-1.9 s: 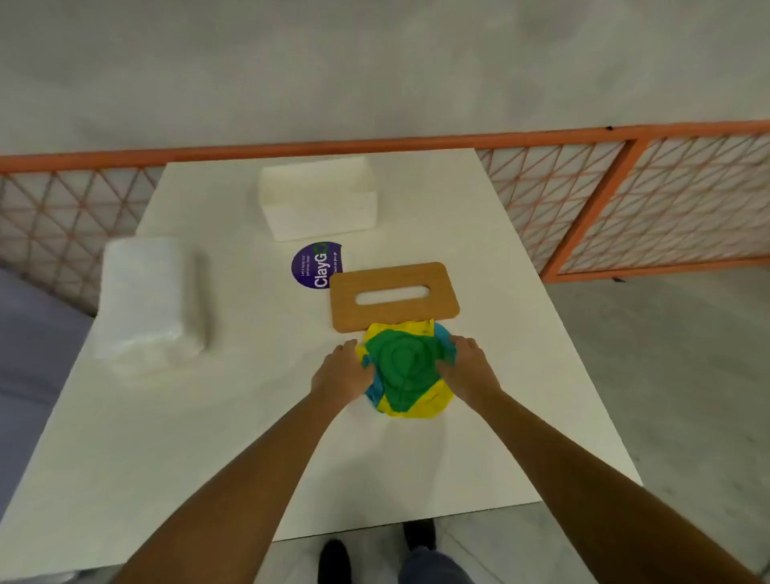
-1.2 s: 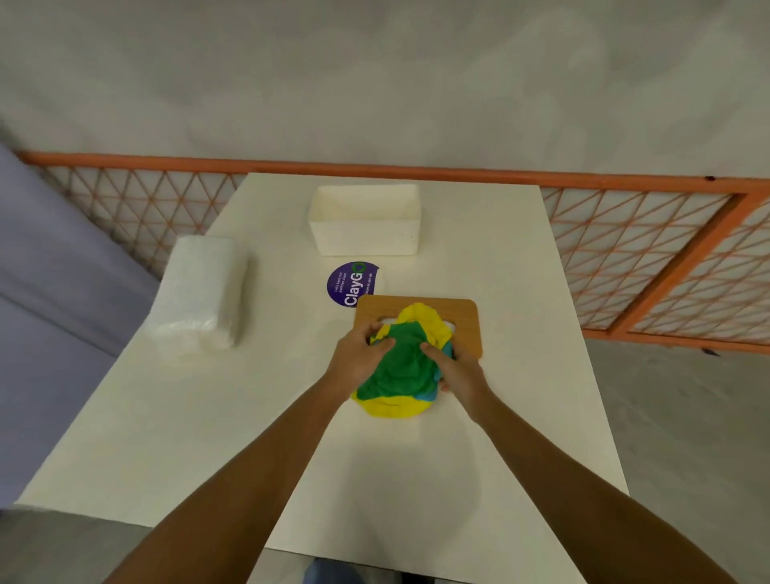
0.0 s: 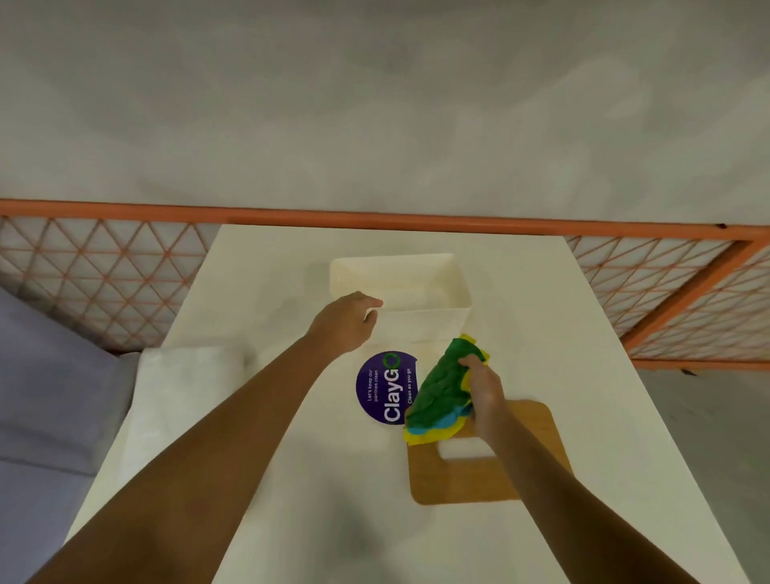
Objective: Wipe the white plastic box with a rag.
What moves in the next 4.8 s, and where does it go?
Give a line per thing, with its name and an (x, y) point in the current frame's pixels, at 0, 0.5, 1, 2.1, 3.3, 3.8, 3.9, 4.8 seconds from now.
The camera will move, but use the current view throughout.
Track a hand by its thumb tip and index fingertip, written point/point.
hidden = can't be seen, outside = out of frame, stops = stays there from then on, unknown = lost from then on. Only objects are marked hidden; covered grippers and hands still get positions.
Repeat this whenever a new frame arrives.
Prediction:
green, yellow and blue rag: (443, 393) (438, 392) (465, 459) outside outside outside outside outside
white plastic box: (401, 296) (396, 313) (370, 430) (345, 580) (326, 578) outside outside outside
left hand: (372, 306)/(380, 297) (372, 315)/(370, 318) (344, 423)/(352, 425) outside outside outside outside outside
right hand: (458, 361)/(453, 365) (453, 359)/(448, 356) (466, 416)/(456, 413) outside outside outside outside (401, 565)/(394, 516)

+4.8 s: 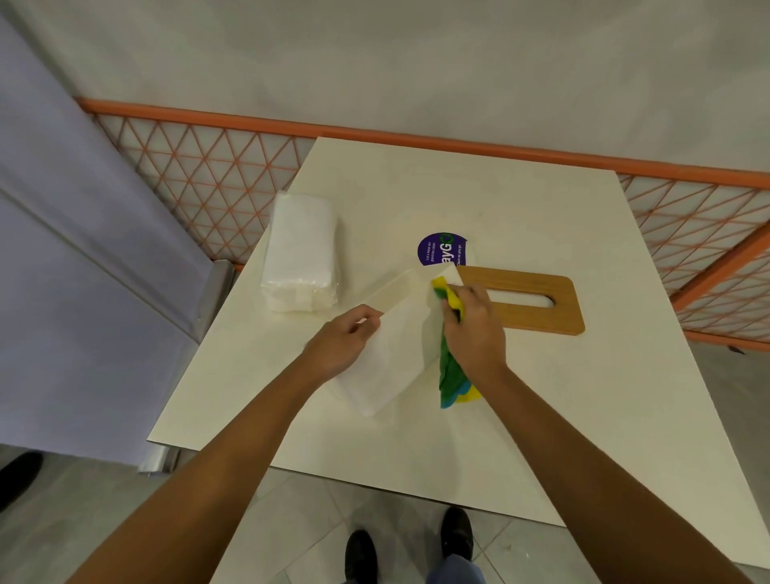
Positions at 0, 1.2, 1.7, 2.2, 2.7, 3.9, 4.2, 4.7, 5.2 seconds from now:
green, yellow and blue rag: (452, 349) (463, 363) (471, 346) (489, 390) (531, 451) (534, 371) (496, 334) (473, 329) (490, 351)
white plastic box: (391, 337) (392, 333) (393, 330) (398, 342) (429, 364) (453, 323) (428, 320) (422, 309) (421, 298)
left hand: (379, 317)/(387, 326) (387, 315)/(387, 328) (391, 313)/(391, 324) (396, 339)/(395, 346) (398, 378)/(404, 377) (459, 307)/(479, 324) (418, 295)/(438, 306) (406, 281)/(427, 294) (396, 257)/(414, 275)
right hand: (449, 301)/(447, 280) (470, 323)/(471, 304) (480, 294)/(479, 297) (496, 341)/(495, 344) (539, 405)/(540, 405) (517, 337)/(515, 319) (477, 336)/(440, 312) (458, 324)/(419, 302) (458, 341)/(422, 326)

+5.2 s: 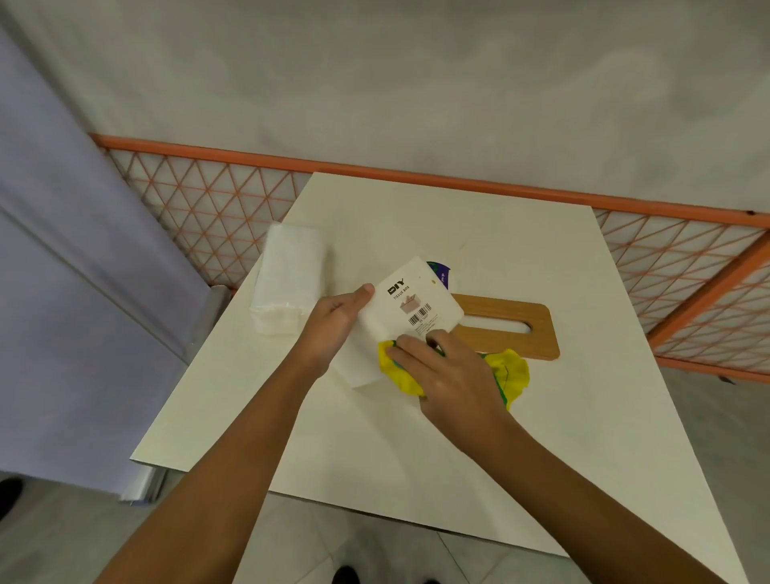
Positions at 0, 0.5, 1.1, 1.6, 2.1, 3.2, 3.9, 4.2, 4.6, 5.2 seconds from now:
green, yellow and blue rag: (455, 371) (449, 367) (491, 340) (490, 340) (491, 366) (485, 396) (505, 434) (497, 446) (496, 449) (425, 408)
white plastic box: (393, 321) (390, 320) (401, 339) (402, 343) (408, 339) (420, 338) (391, 370) (387, 372) (398, 369) (389, 365)
left hand: (371, 283)/(387, 300) (368, 276)/(382, 297) (405, 306)/(408, 330) (410, 314)/(399, 340) (409, 311)/(403, 334) (417, 313)/(416, 337) (382, 439)/(387, 430) (437, 431)/(419, 408) (421, 408)/(426, 401) (350, 381)/(362, 400)
right hand: (424, 361)/(394, 348) (416, 356)/(387, 347) (439, 311)/(433, 281) (436, 325)/(426, 294) (472, 306)/(466, 288) (479, 342)/(472, 324) (491, 378)/(493, 374) (482, 391)/(483, 387) (473, 394)/(474, 382) (404, 417)/(375, 386)

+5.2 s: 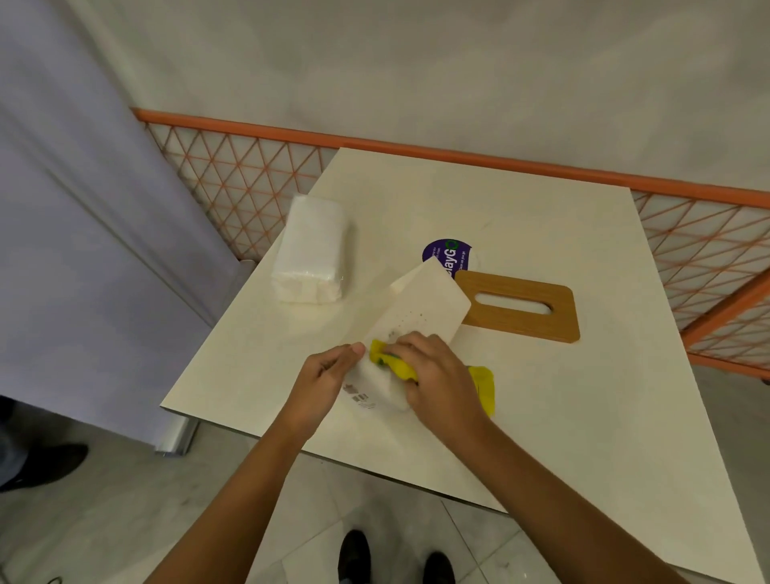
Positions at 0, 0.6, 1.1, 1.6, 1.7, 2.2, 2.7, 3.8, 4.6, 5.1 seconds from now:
green, yellow and blue rag: (433, 374) (434, 354) (422, 373) (446, 385) (448, 388) (439, 348) (460, 339) (457, 333) (510, 389) (536, 424)
white plastic box: (399, 331) (391, 330) (390, 331) (388, 326) (390, 325) (398, 327) (390, 326) (390, 324) (404, 356) (413, 354)
left hand: (360, 344)/(373, 363) (358, 327)/(338, 355) (362, 325)/(327, 345) (362, 315)/(326, 348) (365, 314)/(328, 346) (375, 315)/(342, 343) (378, 310)/(348, 335) (379, 305)/(367, 331) (387, 377)/(368, 392) (377, 379)/(366, 394)
right hand: (411, 382)/(385, 351) (405, 334)/(393, 308) (403, 372)/(385, 343) (429, 368)/(413, 339) (433, 359)/(421, 334) (411, 327)/(396, 306) (453, 291)/(453, 277) (448, 280)/(446, 266) (497, 339)/(498, 334) (525, 371)/(525, 370)

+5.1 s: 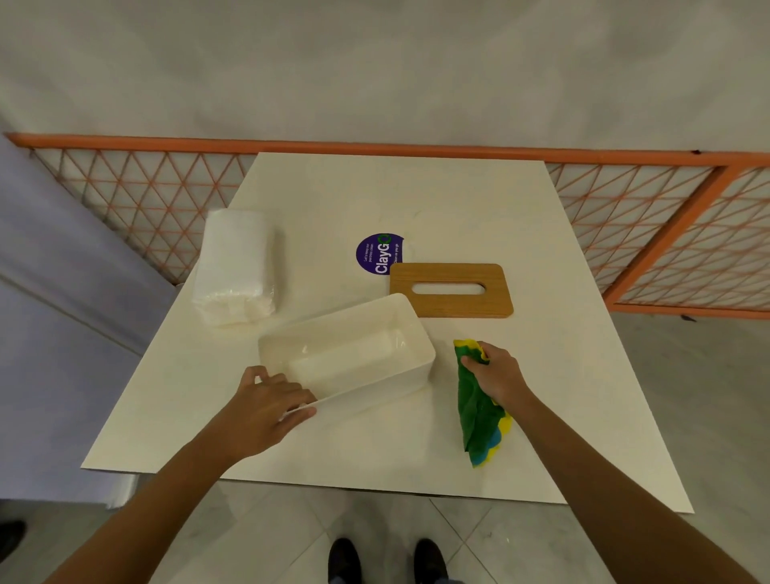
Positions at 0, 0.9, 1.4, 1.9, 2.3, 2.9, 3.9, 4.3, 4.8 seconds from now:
green, yellow and blue rag: (480, 403) (481, 402) (448, 353) (387, 318) (372, 339) (392, 303) (410, 351) (413, 319) (468, 389)
white plastic box: (349, 359) (348, 350) (360, 316) (333, 310) (325, 301) (314, 315) (337, 312) (339, 321) (354, 339)
left hand: (313, 393)/(308, 409) (428, 348)/(426, 351) (364, 312)/(372, 324) (319, 281)/(329, 299) (297, 280)/(316, 290) (322, 287)/(306, 315) (328, 278)/(327, 296) (333, 291)/(328, 321) (387, 376)/(393, 364)
right hand: (463, 354)/(464, 352) (476, 361)/(478, 354) (432, 303)/(422, 286) (361, 316)/(332, 297) (342, 334)/(315, 330) (359, 286)/(335, 262) (381, 352)/(360, 319) (390, 264)/(377, 243) (438, 344)/(433, 343)

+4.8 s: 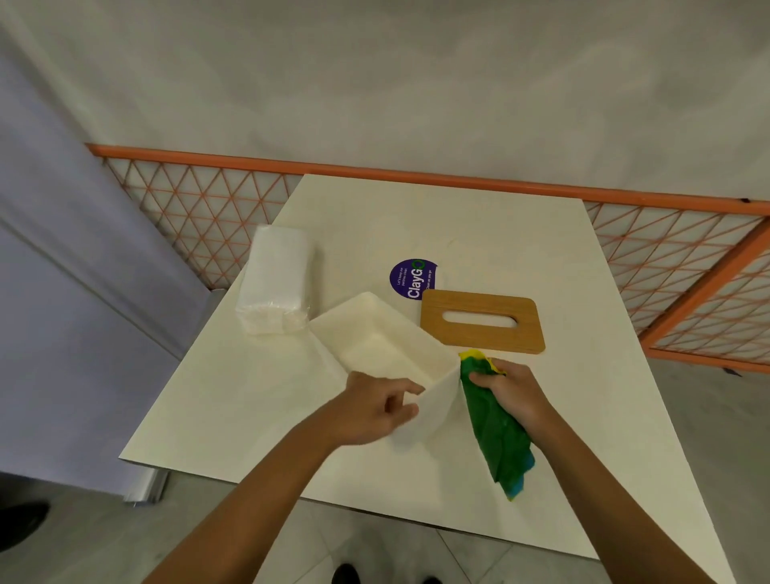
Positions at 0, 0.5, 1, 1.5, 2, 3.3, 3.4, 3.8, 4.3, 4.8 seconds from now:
green, yellow and blue rag: (497, 424) (480, 439) (456, 447) (408, 446) (425, 424) (430, 398) (434, 395) (453, 407) (583, 464) (592, 459)
white plastic box: (387, 361) (388, 358) (378, 348) (372, 341) (368, 351) (383, 365) (385, 367) (389, 369) (402, 370) (401, 391)
left hand: (418, 401)/(423, 389) (410, 423)/(405, 399) (384, 401)/(395, 402) (370, 384)/(389, 397) (349, 382)/(347, 404) (384, 399)/(353, 431) (382, 401)/(353, 432) (390, 401)/(368, 434) (451, 435)/(437, 462) (451, 461)/(440, 481)
right hand: (469, 375)/(465, 373) (465, 391)/(461, 391) (445, 392)/(444, 388) (392, 402)/(381, 375) (407, 407)/(387, 377) (412, 364)/(401, 335) (418, 363)/(406, 331) (437, 359)/(428, 335) (577, 407)/(578, 410) (578, 400)/(587, 393)

